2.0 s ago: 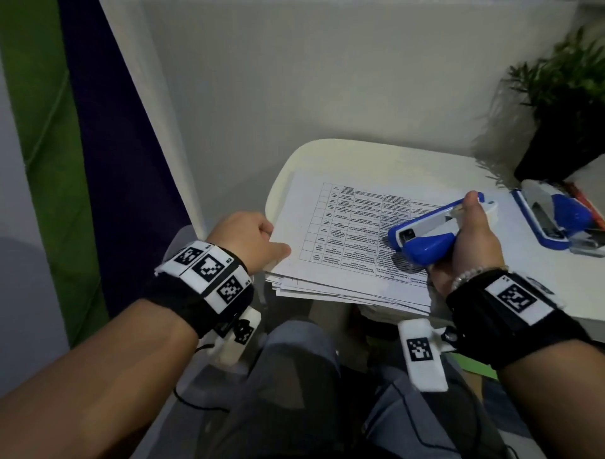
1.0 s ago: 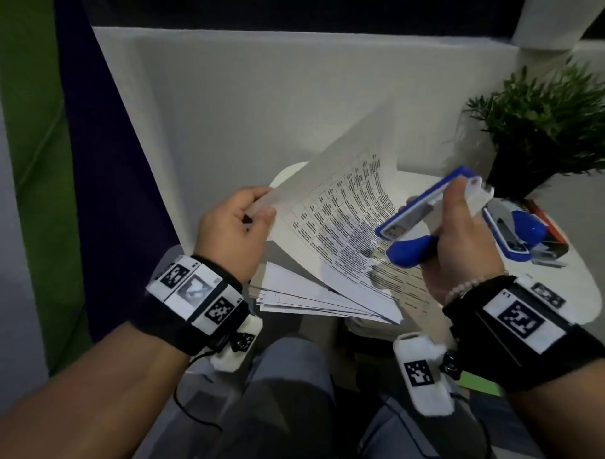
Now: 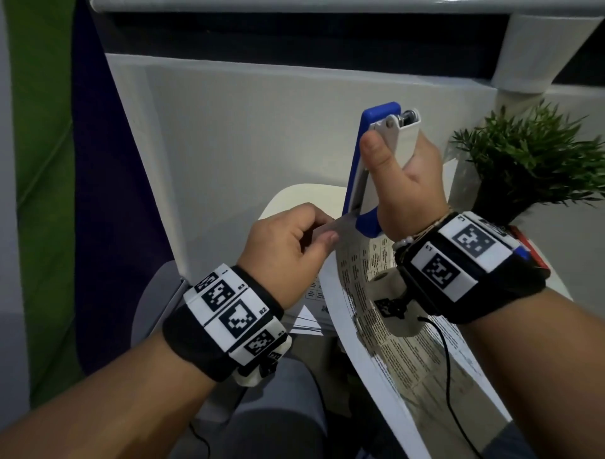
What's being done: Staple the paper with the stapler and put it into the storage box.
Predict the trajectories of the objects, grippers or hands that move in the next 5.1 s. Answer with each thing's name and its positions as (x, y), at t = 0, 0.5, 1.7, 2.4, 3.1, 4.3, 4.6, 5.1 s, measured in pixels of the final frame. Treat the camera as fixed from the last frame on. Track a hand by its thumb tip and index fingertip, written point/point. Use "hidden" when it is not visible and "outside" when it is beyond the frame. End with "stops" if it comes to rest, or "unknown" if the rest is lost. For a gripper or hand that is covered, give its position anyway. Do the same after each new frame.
blue and white stapler: (378, 166) (406, 145) (399, 245) (363, 248) (383, 179) (368, 177) (427, 177) (434, 205)
printed paper sheets: (406, 326) (382, 319) (353, 321) (359, 312) (366, 302) (376, 318) (352, 316) (329, 299)
left hand: (334, 231)/(335, 231) (293, 219)/(291, 223) (295, 281)/(294, 253) (293, 242)/(280, 216) (305, 212)/(310, 216) (319, 213)/(326, 219) (271, 208)/(274, 214) (229, 211)/(238, 212)
right hand: (368, 125)/(372, 151) (407, 109)/(411, 123) (419, 208)/(402, 220) (364, 211)/(363, 226) (382, 157)/(374, 159) (356, 134)/(364, 161) (441, 141)/(444, 148) (440, 171)/(454, 175)

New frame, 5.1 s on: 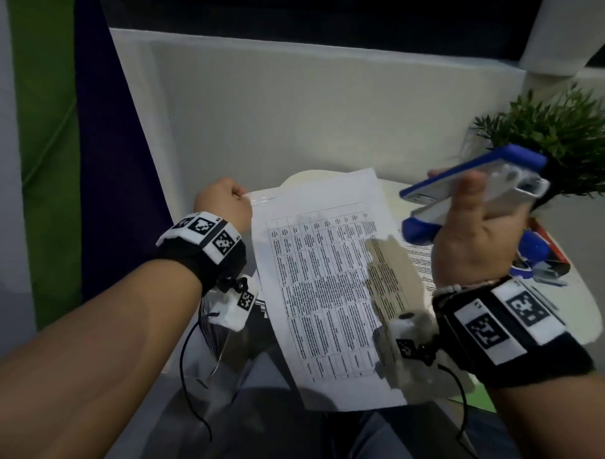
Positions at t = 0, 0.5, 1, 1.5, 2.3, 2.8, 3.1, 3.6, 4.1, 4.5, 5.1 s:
blue and white stapler: (465, 192) (390, 232) (399, 238) (420, 149) (371, 159) (379, 157) (455, 155) (410, 245) (442, 188) (384, 163) (368, 172)
printed paper sheets: (340, 289) (337, 275) (347, 290) (373, 300) (373, 315) (370, 316) (348, 289) (346, 313) (359, 308) (382, 335) (386, 336)
left hand: (240, 196)/(249, 197) (278, 203)/(285, 203) (307, 295)/(308, 297) (283, 196)/(288, 201) (309, 195)/(313, 197) (321, 215)/(318, 210) (260, 191)/(252, 181) (290, 281)/(302, 281) (304, 238)/(303, 235) (324, 225)/(319, 223) (329, 221)/(326, 213)
right hand: (479, 155)/(487, 161) (374, 204)/(390, 204) (387, 218)/(395, 217) (420, 98)/(419, 120) (356, 111)/(362, 139) (366, 106)/(381, 129) (466, 107)/(473, 114) (404, 212)/(410, 223) (453, 147)/(446, 164) (380, 112)/(377, 138) (350, 119)/(361, 152)

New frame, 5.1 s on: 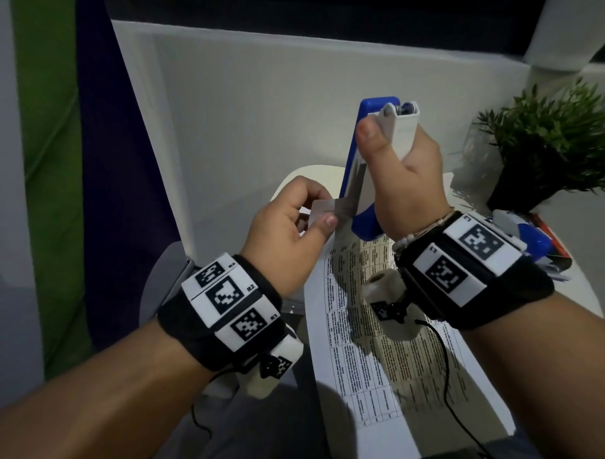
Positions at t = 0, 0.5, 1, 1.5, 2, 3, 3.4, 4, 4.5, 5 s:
blue and white stapler: (376, 164) (376, 163) (422, 216) (408, 243) (402, 216) (330, 231) stops
printed paper sheets: (392, 326) (391, 326) (342, 303) (338, 293) (299, 278) (151, 286) (140, 291) (123, 290) (163, 310) hidden
left hand: (335, 213)/(333, 205) (338, 212)/(334, 208) (295, 223)/(303, 220) (298, 284)/(308, 288) (227, 184)/(226, 173) (87, 265)/(96, 257) (60, 275)/(67, 268) (49, 270)/(55, 260) (136, 312)/(134, 312) (211, 261)/(205, 246)
right hand: (359, 110)/(370, 144) (364, 111)/(372, 140) (432, 172)/(427, 186) (396, 223)/(405, 224) (395, 189)/(402, 190) (338, 202)/(331, 215) (339, 204)/(333, 214) (338, 206)/(332, 214) (338, 204)/(331, 214) (344, 192)/(324, 204)

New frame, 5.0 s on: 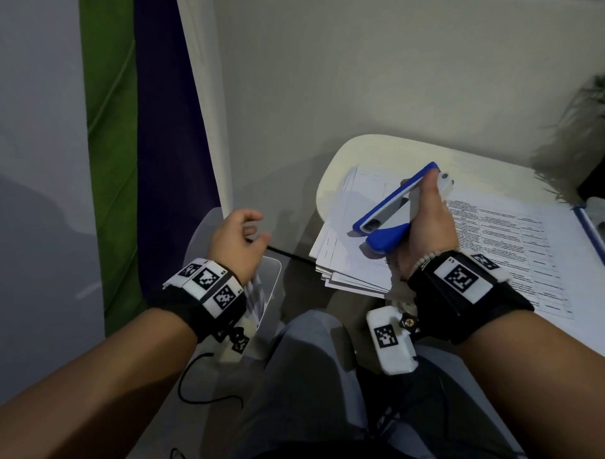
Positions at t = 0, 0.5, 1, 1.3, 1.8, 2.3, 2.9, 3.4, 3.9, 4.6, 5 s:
blue and white stapler: (400, 209) (483, 243) (518, 255) (507, 246) (481, 248) (480, 235) (484, 231) (485, 233) (484, 233) (481, 229) outside
printed paper sheets with handwritten mark: (463, 241) (463, 241) (463, 241) (463, 241) (463, 241) (463, 241) (463, 241) (463, 241) (463, 247) (518, 236) outside
left hand: (267, 230)/(262, 214) (457, 249)/(452, 263) (489, 257)/(482, 280) (499, 247)/(484, 265) (458, 236)/(442, 246) (460, 213)/(436, 260) (362, 186)/(355, 159) (359, 189)/(350, 169) (367, 195)/(360, 182) (388, 153)/(393, 152) (427, 142)/(433, 141)
right hand: (425, 164)/(395, 177) (495, 202)/(460, 214) (515, 223)/(488, 230) (513, 206)/(501, 224) (497, 216)/(484, 221) (517, 188)/(463, 207) (528, 197)/(495, 203) (524, 198)/(505, 206) (522, 200)/(508, 208) (533, 188)/(480, 198) outside

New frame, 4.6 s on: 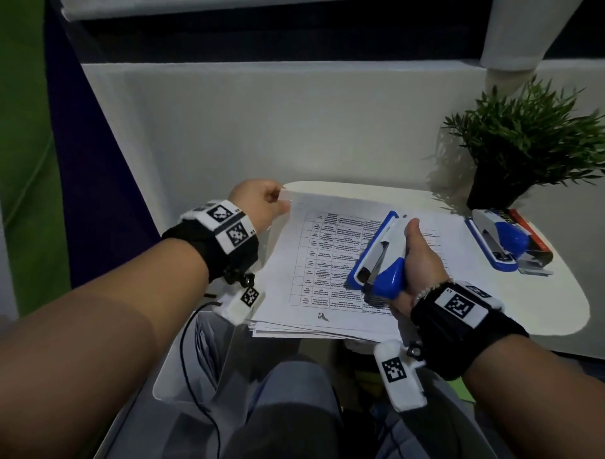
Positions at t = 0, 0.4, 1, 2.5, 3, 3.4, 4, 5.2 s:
blue and white stapler: (381, 256) (399, 144) (354, 168) (396, 261) (325, 189) (317, 210) (368, 183) (355, 208)
printed paper sheets with handwritten mark: (359, 270) (350, 277) (339, 297) (305, 291) (288, 329) (294, 330) (241, 326) (243, 328)
left hand: (289, 204)/(291, 203) (294, 198)/(299, 197) (300, 223)/(311, 223) (272, 271)/(278, 274) (264, 245)/(263, 243) (276, 246)/(275, 244) (257, 248)/(254, 253) (258, 269)/(261, 250)
right hand: (407, 215)/(376, 228) (470, 62)/(411, 90) (393, 103)/(358, 146) (419, 214)/(395, 229) (333, 146)/(325, 149) (316, 161)/(304, 182) (400, 136)/(377, 144) (363, 160)/(358, 170)

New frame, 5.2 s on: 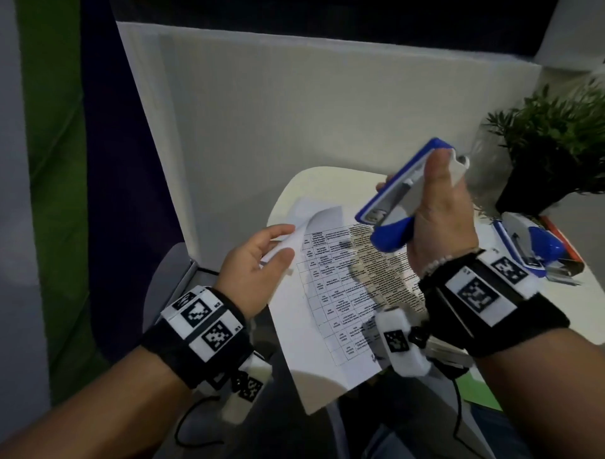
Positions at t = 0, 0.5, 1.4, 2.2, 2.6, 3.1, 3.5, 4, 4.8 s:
blue and white stapler: (408, 194) (364, 196) (349, 200) (406, 243) (409, 251) (401, 168) (352, 180) (347, 183) (371, 182)
printed paper sheets with handwritten mark: (364, 293) (368, 304) (404, 315) (339, 260) (346, 258) (353, 277) (372, 292) (376, 298) (379, 298)
left hand: (290, 249)/(297, 229) (295, 259)/(302, 253) (307, 257)/(315, 254) (280, 264)/(301, 236) (301, 301)/(315, 257) (282, 246)/(289, 237) (308, 251)/(315, 213) (309, 257)/(311, 202) (298, 252)/(302, 210)
right hand: (438, 142)/(410, 156) (382, 146)/(367, 155) (351, 145)/(343, 173) (435, 190)/(406, 209) (441, 206)/(415, 228) (432, 116)/(400, 125) (354, 110)/(343, 143) (349, 126)/(343, 155) (396, 118)/(368, 138)

